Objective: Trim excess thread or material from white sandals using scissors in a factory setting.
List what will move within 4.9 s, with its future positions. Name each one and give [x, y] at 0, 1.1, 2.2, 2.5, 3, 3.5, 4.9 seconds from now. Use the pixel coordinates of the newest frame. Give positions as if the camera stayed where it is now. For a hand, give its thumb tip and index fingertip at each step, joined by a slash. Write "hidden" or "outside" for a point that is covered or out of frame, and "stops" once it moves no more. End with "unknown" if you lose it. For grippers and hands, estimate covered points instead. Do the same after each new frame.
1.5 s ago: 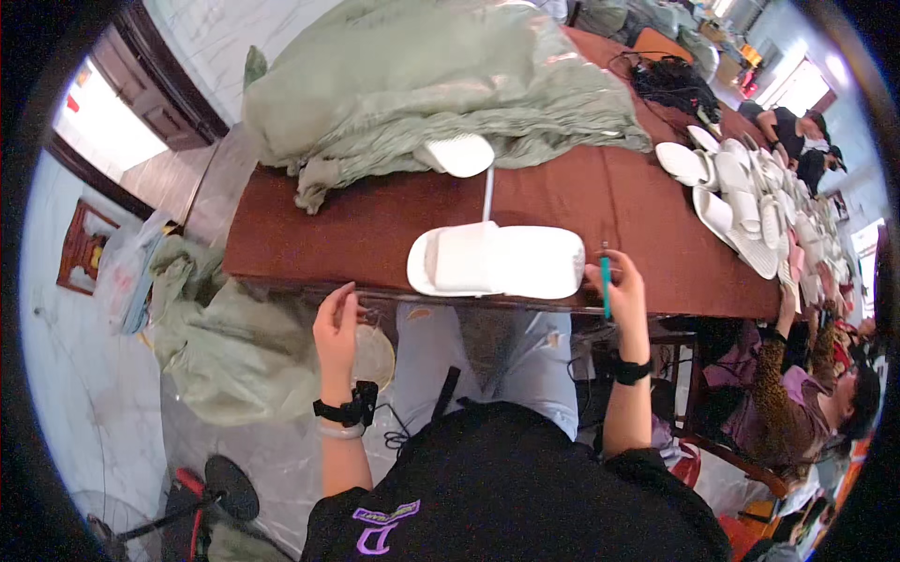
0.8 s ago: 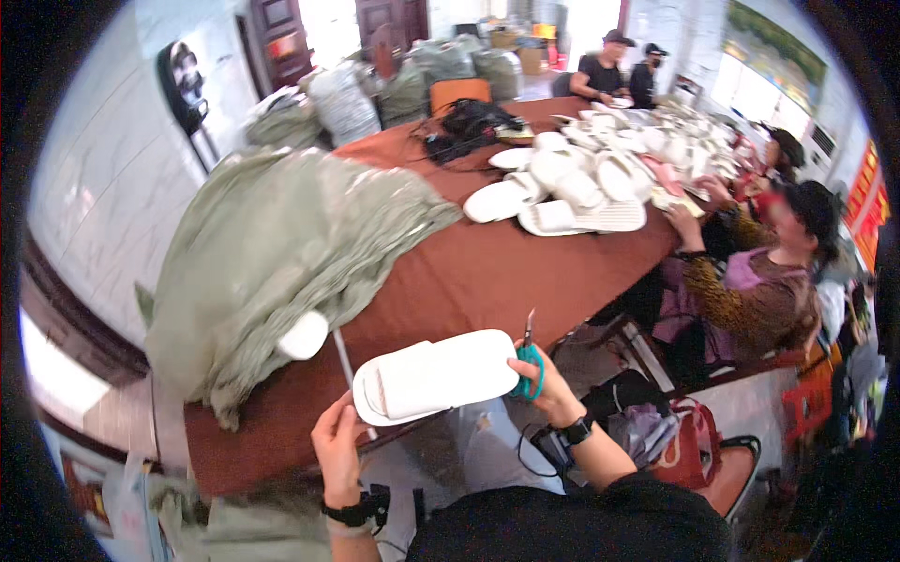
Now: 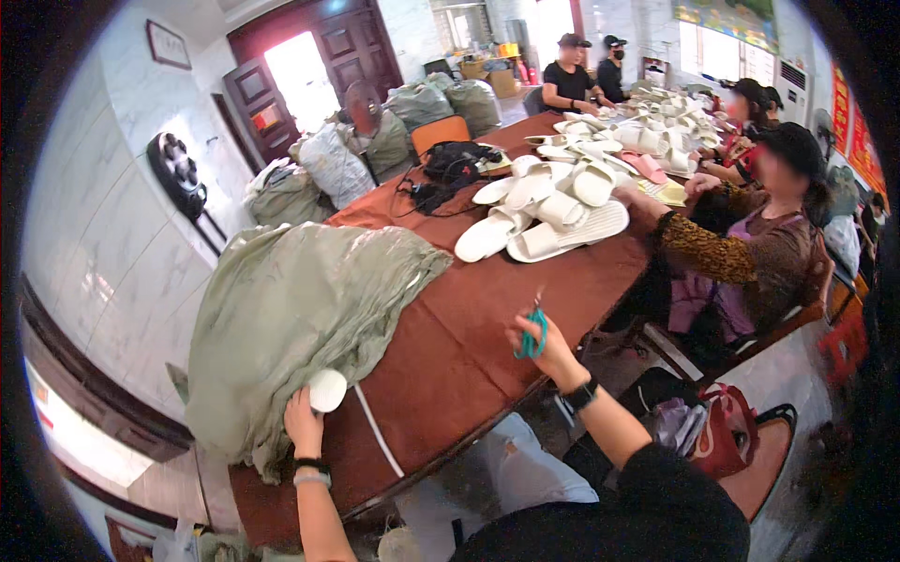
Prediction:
teal-handled scissors: [534, 326] [429, 430] [475, 410] [492, 434] [525, 409] [532, 458] [512, 429]
white sandal: hidden [265, 459] [316, 464] [317, 454] [281, 478] [309, 468] [361, 452]
white sandal: [326, 389] [380, 449] [422, 419] [429, 415] [434, 391] [443, 435] [378, 442]
thin white string: hidden [318, 478] [357, 441] [361, 436] [383, 481] [398, 496] [422, 463]
left hand: [316, 413]/[307, 388] [291, 504]/[241, 482] [321, 490]/[303, 480] [325, 482]/[302, 468] [301, 516]/[264, 508] [306, 507]/[290, 481] [351, 468]/[351, 457]
right hand: [523, 320]/[522, 315] [423, 446]/[420, 417] [461, 428]/[467, 398] [471, 446]/[482, 426] [501, 425]/[512, 402] [516, 432]/[499, 442] [500, 423]/[492, 425]

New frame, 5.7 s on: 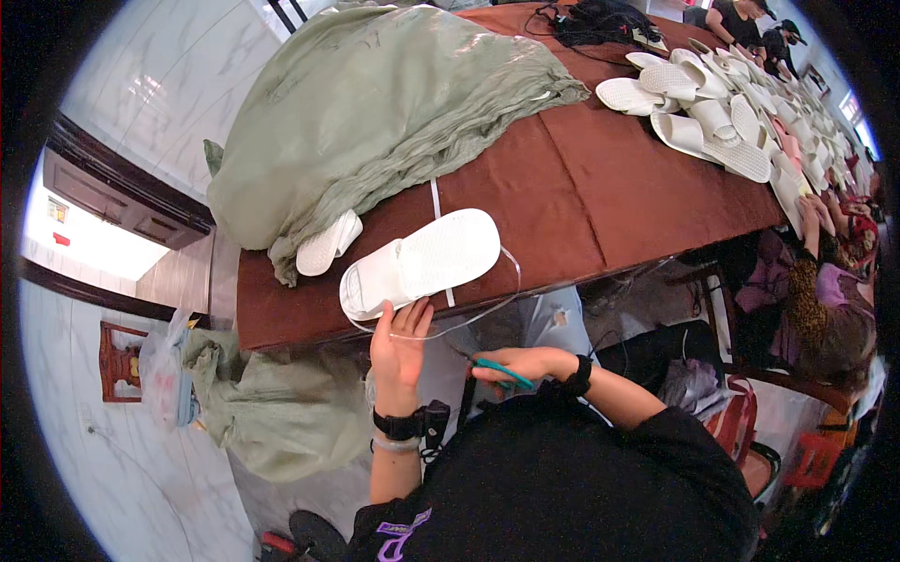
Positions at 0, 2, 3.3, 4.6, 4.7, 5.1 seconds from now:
teal-handled scissors: [492, 368] [512, 264] [677, 232] [525, 279] [495, 294] [501, 303]
white sandal: [409, 273] [394, 294] [614, 141] hidden hidden hidden
white sandal: [429, 260] [412, 273] [629, 156] hidden hidden hidden
white sandal: hidden hidden hidden [310, 255] [325, 256] [349, 233]
white sandal: [328, 243] [328, 243] [324, 247] [444, 323] [429, 381] [457, 273]
thin white string: hidden hidden hidden [379, 286] [392, 302] [373, 308]
left hand: [383, 304]/[404, 293] [343, 393]/[326, 397] [349, 269]/[322, 248] [294, 346]/[266, 319] [304, 355]/[272, 320] [312, 386]/[274, 329]
right hand: [473, 375]/[472, 380] [495, 274]/[501, 240] [676, 212]/[669, 202] [504, 296]/[509, 261] [477, 320]/[488, 274] [479, 334]/[485, 296]

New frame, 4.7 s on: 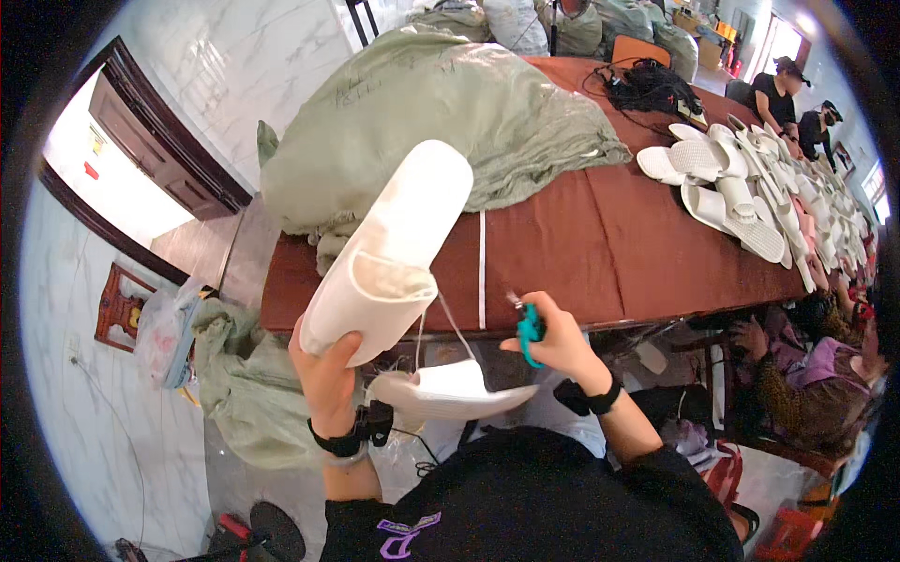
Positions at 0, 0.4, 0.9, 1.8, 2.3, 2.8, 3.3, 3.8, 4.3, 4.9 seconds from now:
teal-handled scissors: [527, 323] [535, 330] [587, 300] [496, 338] [561, 338] [614, 310] [613, 287] [641, 220] [604, 306] [555, 358]
white sandal: [390, 253] [424, 237] [426, 223] [312, 217] [370, 190] [418, 225] [458, 291] [469, 310] [470, 285] [484, 288]
white sandal: [450, 392] [495, 299] [485, 348] [419, 260] [495, 312] [551, 281] [560, 313] [576, 246] [572, 264] [572, 266]
thin white string: [442, 309] [430, 307] [459, 281] [371, 267] [472, 212] [477, 258] [497, 314] [515, 263] [529, 222] [512, 263]
left hand: [348, 338]/[321, 299] [359, 365]/[327, 306] [366, 333]/[341, 276] [290, 306]/[313, 273] [346, 272]/[383, 240] [376, 289]/[395, 270] [411, 313]/[404, 284] [429, 305]/[428, 286] [435, 290]/[430, 282] [461, 296]/[462, 281]
right hand: [508, 343]/[524, 304] [511, 354]/[522, 322] [552, 321]/[572, 284] [479, 340]/[499, 322] [514, 354]/[563, 302] [586, 306]/[608, 288] [594, 285]/[597, 274] [609, 230]/[621, 207] [598, 315]/[602, 296] [547, 363]/[529, 348]

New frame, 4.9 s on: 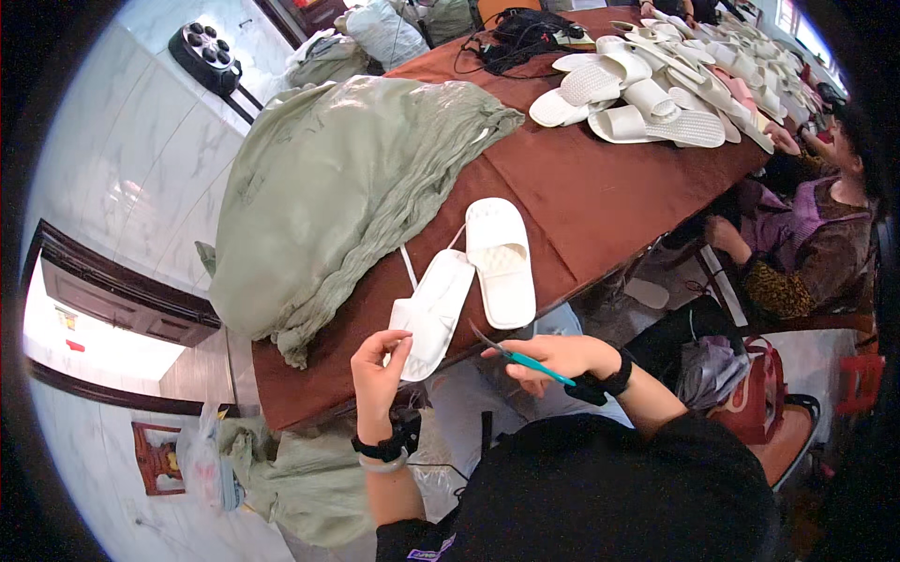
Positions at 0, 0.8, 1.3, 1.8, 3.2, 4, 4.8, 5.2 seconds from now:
teal-handled scissors: [517, 358] [470, 335] [496, 321] [538, 311] [557, 217] [600, 277] [574, 311] [669, 119]
white sandal: [432, 313] [432, 313] [432, 313] [432, 313] [415, 379] [446, 350] [449, 345] [602, 29]
white sandal: [501, 261] [501, 261] [501, 261] [501, 261] [477, 246] [499, 310] [478, 331] [627, 39]
thin white string: [439, 288] [349, 404] [331, 443] hidden hidden hidden hidden hidden
left hand: [405, 340]/[400, 327] [319, 428]/[313, 424] [356, 490]/[353, 487] [381, 466]/[374, 467] [369, 423]/[377, 413] [395, 393]/[404, 376] [388, 394]/[399, 374] [386, 400]/[395, 375]
right hand: [507, 370]/[492, 357] [454, 348]/[450, 325] [478, 331]/[469, 315] [518, 315]/[510, 295] [517, 232]/[547, 193] [570, 285]/[562, 259] [557, 318]/[547, 308] [666, 97]/[655, 88]

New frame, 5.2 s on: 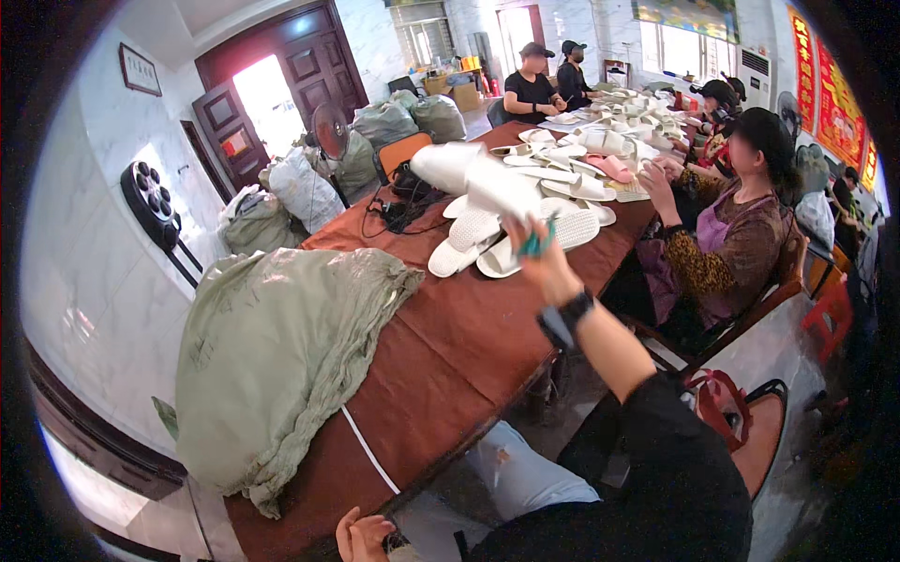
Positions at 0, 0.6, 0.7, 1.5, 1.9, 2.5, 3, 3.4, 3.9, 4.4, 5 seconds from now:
teal-handled scissors: [537, 239] [473, 366] [467, 389] [466, 389] [454, 391] [470, 390] [467, 404] [453, 431] [446, 483] [435, 497] [438, 502]
nested pair of white sandals: hidden hidden hidden [264, 441] [252, 454] [298, 459] [399, 465] [406, 457] [345, 469] [357, 479] [339, 489]
thin white string: hidden hidden hidden hidden hidden hidden [349, 437] [355, 438] [357, 449] [383, 472] [387, 477]
left hand: [354, 530]/[358, 511] [340, 513]/[340, 502] [333, 493]/[329, 481] [234, 434]/[223, 428] [259, 441]/[245, 442] [299, 465]/[269, 446] [377, 498]/[357, 468] [392, 493]/[380, 462] [372, 511]/[339, 498] [388, 520]/[356, 510] [375, 528]/[334, 513]
right hand: [530, 221]/[520, 216] [460, 380]/[457, 354] [457, 407]/[451, 372] [457, 403]/[461, 378] [454, 401]/[458, 376] [461, 402]/[466, 376] [457, 415]/[453, 394] [448, 446]/[443, 417] [449, 490]/[415, 486] [437, 513]/[412, 506] [443, 517]/[415, 507]

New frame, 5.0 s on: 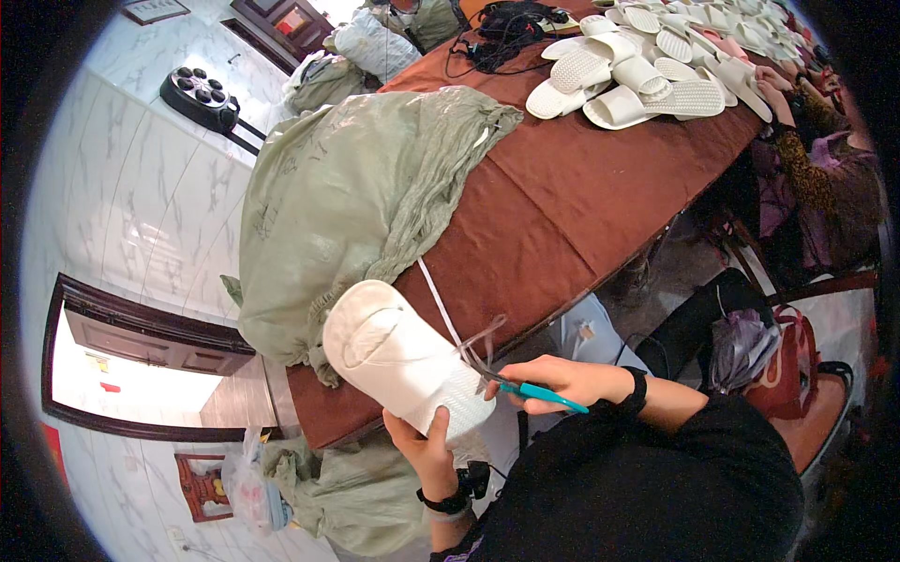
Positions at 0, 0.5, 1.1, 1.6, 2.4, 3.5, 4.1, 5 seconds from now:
teal-handled scissors: [520, 389] [515, 378] [516, 376] [516, 389] [512, 396] [514, 382] [519, 306] [542, 290]
nested pair of white sandals: [406, 360] [389, 375] [383, 377] [384, 377] [385, 381] [389, 383] [458, 364] [355, 408]
thin white string: [464, 347] [468, 358] [444, 362] [447, 373] [446, 371] [475, 353] [471, 350] hidden
left hand: [441, 409]/[397, 388] [423, 419]/[375, 400] [417, 419]/[373, 402] [419, 420]/[375, 402] [423, 421]/[375, 404] [423, 423]/[379, 406] [463, 412]/[431, 400] [396, 437]/[364, 442]
right hand: [523, 411]/[491, 391] [516, 403]/[494, 387] [521, 392]/[498, 392] [521, 407]/[498, 412] [517, 416]/[496, 414] [508, 401]/[496, 398] [488, 353]/[490, 300] [502, 324]/[517, 285]

